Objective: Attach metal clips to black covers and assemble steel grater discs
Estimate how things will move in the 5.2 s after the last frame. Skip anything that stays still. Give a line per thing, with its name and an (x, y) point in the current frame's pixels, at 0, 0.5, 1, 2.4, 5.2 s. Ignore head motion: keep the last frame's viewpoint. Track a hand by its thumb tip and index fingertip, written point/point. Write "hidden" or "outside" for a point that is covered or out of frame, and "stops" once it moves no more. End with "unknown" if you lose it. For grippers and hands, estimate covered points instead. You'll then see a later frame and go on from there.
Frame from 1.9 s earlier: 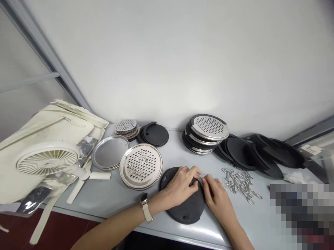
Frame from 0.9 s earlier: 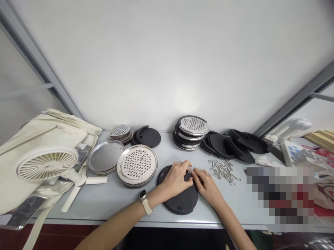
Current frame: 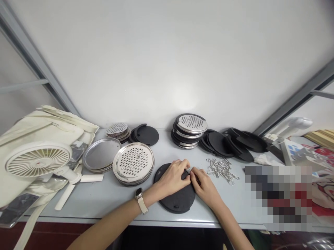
right hand: (191, 172)/(192, 180) (192, 170)/(192, 177) (191, 172)/(190, 178) (191, 169)/(187, 170) (194, 173)/(191, 173)

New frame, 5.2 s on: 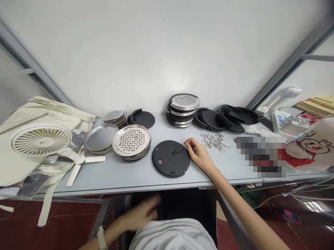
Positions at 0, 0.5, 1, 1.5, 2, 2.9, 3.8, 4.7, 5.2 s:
right hand: (187, 144)/(185, 145) (187, 144)/(185, 145) (187, 143)/(185, 142) (188, 143)/(185, 141) (187, 145)/(183, 143) (186, 146)/(187, 151) stops

